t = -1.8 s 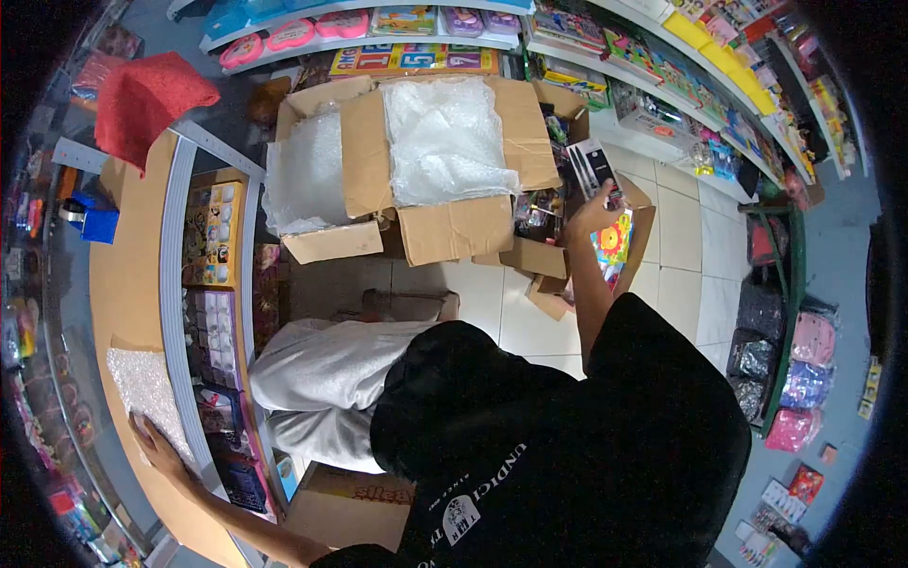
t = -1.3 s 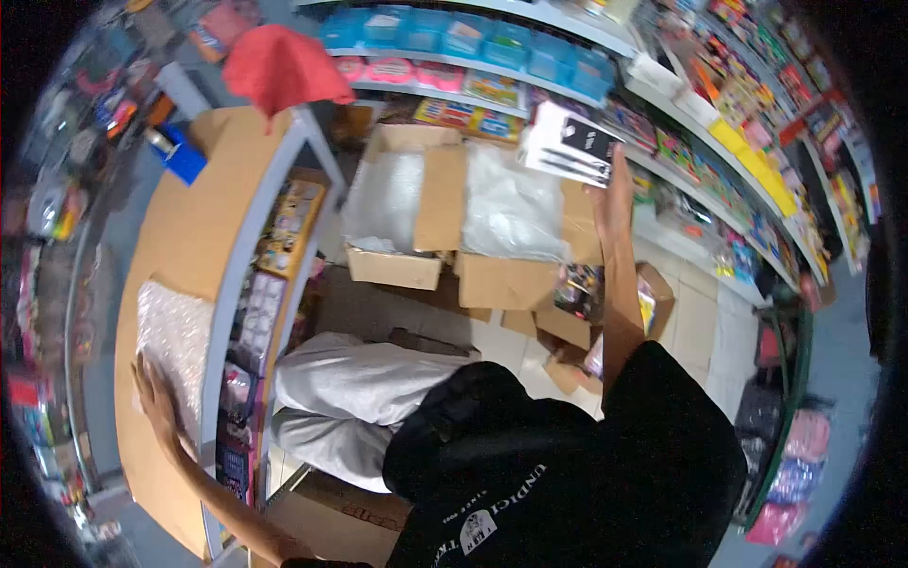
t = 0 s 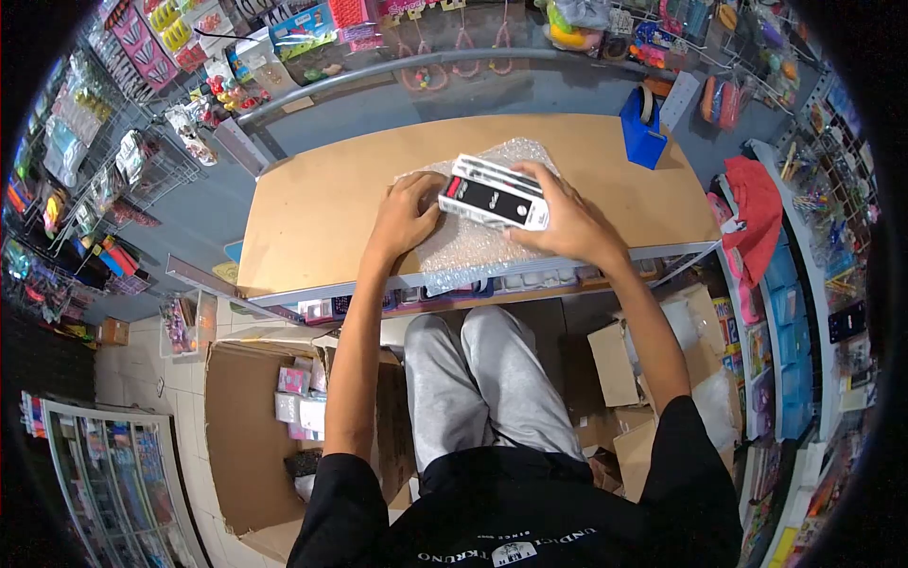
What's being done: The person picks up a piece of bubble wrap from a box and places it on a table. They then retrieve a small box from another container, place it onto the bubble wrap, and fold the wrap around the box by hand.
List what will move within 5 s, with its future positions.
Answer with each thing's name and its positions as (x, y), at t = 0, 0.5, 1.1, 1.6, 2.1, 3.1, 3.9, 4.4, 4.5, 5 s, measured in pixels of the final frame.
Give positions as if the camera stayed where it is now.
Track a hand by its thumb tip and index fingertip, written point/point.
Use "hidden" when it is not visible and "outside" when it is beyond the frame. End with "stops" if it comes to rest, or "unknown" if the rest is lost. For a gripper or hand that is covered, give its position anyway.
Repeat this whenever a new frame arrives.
black and white pen box: (494, 195) (490, 196) (600, 160) (607, 172) stops
flat bubble wrap sheet: (475, 234) (475, 234) (475, 234) (521, 239) (573, 273) (693, 340) (723, 343) stops
clear bubble wrap piece: hidden hidden hidden hidden hidden hidden (633, 302) (627, 305) (625, 309) (649, 318)
left hand: (436, 203)/(441, 183) (445, 221)/(447, 169) (465, 224)/(452, 182) (464, 210)/(462, 191) (460, 205)/(459, 191) (529, 255)/(534, 248) (630, 298)/(623, 291) (616, 306)/(618, 309) (609, 303)/(612, 306) (618, 309)/(615, 317)
right hand: (511, 238)/(517, 170) (510, 235)/(515, 175) (592, 186)/(621, 161) (566, 247)/(611, 226) (623, 301)/(616, 293) (657, 342)/(669, 328) (647, 332)/(649, 336) (640, 328)/(646, 331) (646, 330)/(646, 334) (685, 349)/(682, 349)

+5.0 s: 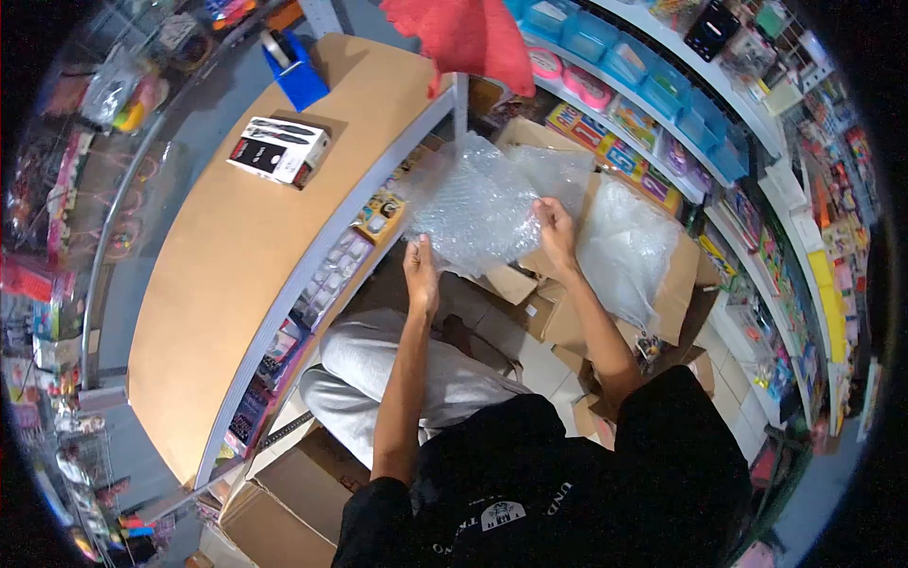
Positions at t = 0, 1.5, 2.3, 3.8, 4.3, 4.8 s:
clear bubble wrap piece: (472, 206) (490, 196) (486, 197) (513, 186) (516, 197) (530, 192)
left hand: (423, 235)/(431, 241) (564, 293)/(566, 282) (473, 227)/(435, 212) (510, 283)/(498, 264) (500, 266)/(494, 256) (497, 234)/(483, 215)
right hand: (535, 202)/(534, 203) (652, 265)/(654, 248) (563, 239)/(575, 219) (501, 242)/(488, 223) (514, 207)/(511, 189) (549, 188)/(557, 170)

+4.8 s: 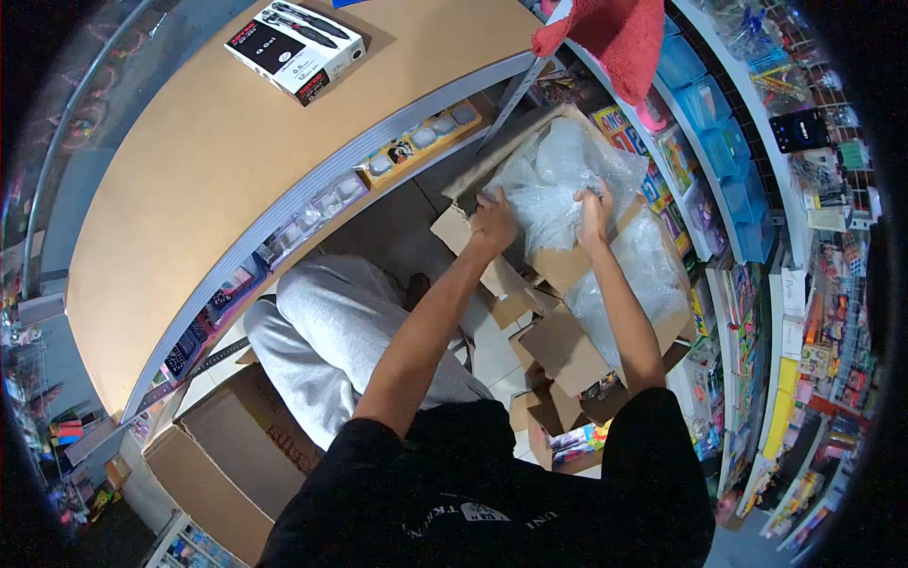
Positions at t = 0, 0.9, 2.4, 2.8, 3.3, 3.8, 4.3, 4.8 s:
clear bubble wrap piece: (553, 185) (563, 187) (564, 190) (558, 191) (547, 185) (545, 190) (552, 210) (552, 210)
left hand: (505, 216)/(497, 190) (490, 199)/(501, 174) (470, 175)/(466, 173) (521, 205)/(511, 190) (542, 196)/(525, 190) (517, 200)/(525, 182) (490, 192)/(488, 176) (515, 205)/(513, 183)
right hand: (579, 192)/(592, 176) (594, 209)/(604, 197) (589, 213)/(595, 199) (577, 223)/(580, 198) (557, 217)/(555, 201) (555, 214)/(557, 197) (580, 222)/(596, 209) (613, 213)/(618, 204)

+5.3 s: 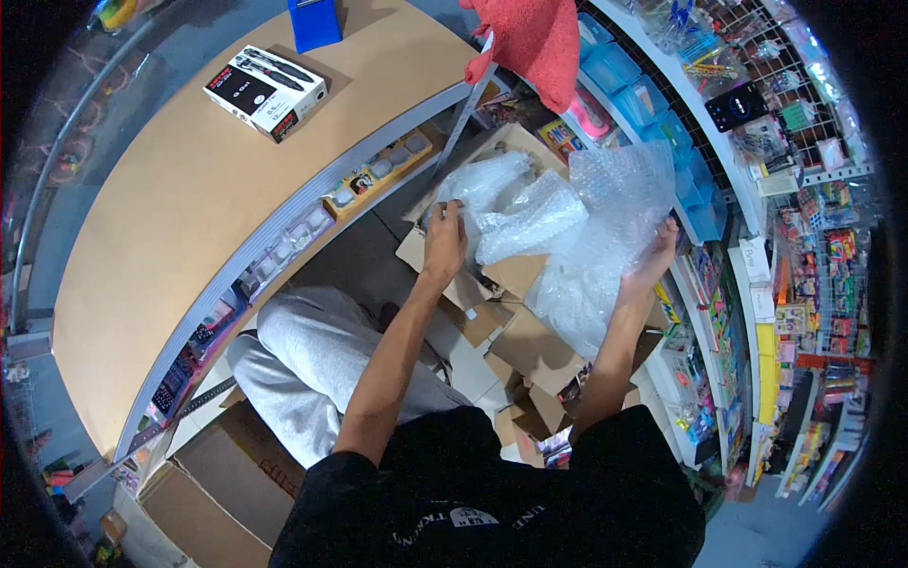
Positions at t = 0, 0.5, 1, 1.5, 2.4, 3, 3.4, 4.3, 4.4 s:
flat bubble wrap sheet: (621, 196) (579, 196) hidden hidden hidden hidden hidden hidden hidden
clear bubble wrap piece: (532, 223) (536, 246) hidden hidden hidden hidden hidden hidden hidden
small bubble wrap piece: hidden hidden (484, 196) (484, 198) (499, 191) (540, 220) (569, 235) (576, 287) (576, 287)
left hand: (458, 219)/(458, 203) (449, 204)/(444, 203) (448, 210)/(458, 210) (419, 203)/(434, 204) (489, 251)/(496, 238) (483, 250)/(482, 220) (537, 259)/(544, 231) (449, 243)/(452, 219) (447, 241)/(451, 227)
right hand: (661, 225)/(663, 215) (590, 226)/(599, 214) (469, 218)/(501, 203) (481, 219)/(511, 198) (509, 204)/(509, 207) (583, 225)/(595, 250) (602, 207)/(594, 212) (482, 245)/(485, 235) (498, 233)/(500, 229)

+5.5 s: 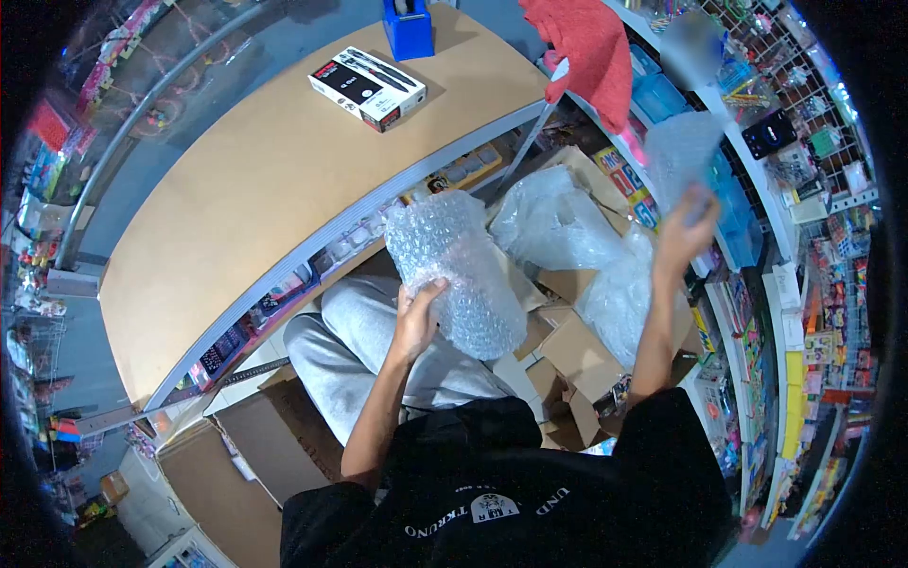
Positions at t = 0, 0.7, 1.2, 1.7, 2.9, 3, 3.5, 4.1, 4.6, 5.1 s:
black and white pen box: (367, 88) (367, 88) (364, 86) (271, 138) (266, 186) (265, 186) (260, 189) (256, 193) (262, 188) (282, 180)
large bubble wrap sheet: (454, 273) (122, 260) (103, 323) (103, 323) (103, 323) (103, 323) (141, 312) (156, 243) (172, 226) (181, 224)
left hand: (438, 280)/(446, 263) (165, 263)/(184, 260) (200, 268)/(164, 248) (216, 276)/(199, 247) (225, 246)/(212, 205) (226, 246)/(216, 206) (189, 246)/(211, 218) (202, 236)/(203, 217) (200, 227)/(198, 215) (212, 204)/(215, 181)
right hand: (683, 190)/(691, 184) (517, 242)/(527, 216) (364, 127)/(389, 67) (290, 185)/(295, 101) (291, 212)/(277, 130) (286, 211)/(275, 123) (266, 287)/(248, 275) (223, 187)/(236, 177) (233, 186)/(253, 168) (241, 176)/(256, 160)

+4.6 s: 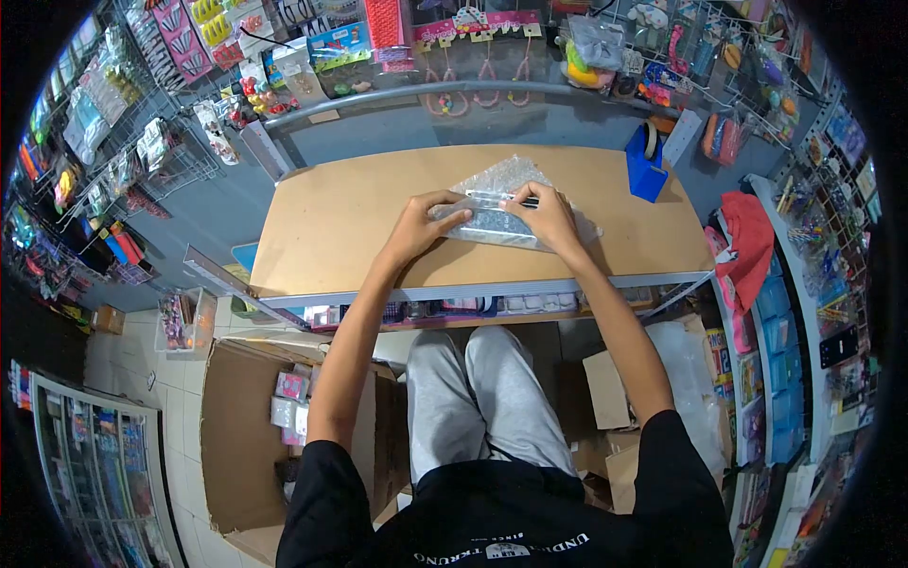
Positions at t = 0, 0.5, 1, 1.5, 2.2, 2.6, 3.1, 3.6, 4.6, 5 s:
black and white pen box: (499, 220) (518, 226) (514, 223) (511, 221) (511, 228) (513, 232) (503, 225) (503, 233) stops
large bubble wrap sheet: (504, 204) (508, 209) (514, 210) (506, 218) (508, 233) (504, 235) (513, 241) (510, 250) (496, 236) (495, 235)
left hand: (467, 215)/(464, 204) (493, 208)/(501, 194) (491, 201)/(501, 194) (486, 200)/(485, 166) (483, 221)/(497, 210) (497, 251)/(504, 237) (478, 240)/(491, 227) (467, 264)/(487, 243) (476, 293)/(484, 249) (490, 282)/(485, 252)
right hand: (501, 206)/(517, 204) (507, 203)/(518, 199) (527, 177)/(536, 173) (529, 188)/(539, 186) (530, 249)/(529, 232) (528, 268)/(528, 242) (525, 244)/(513, 235) (546, 276)/(538, 255) (527, 267)/(532, 262) (522, 260)/(528, 254)

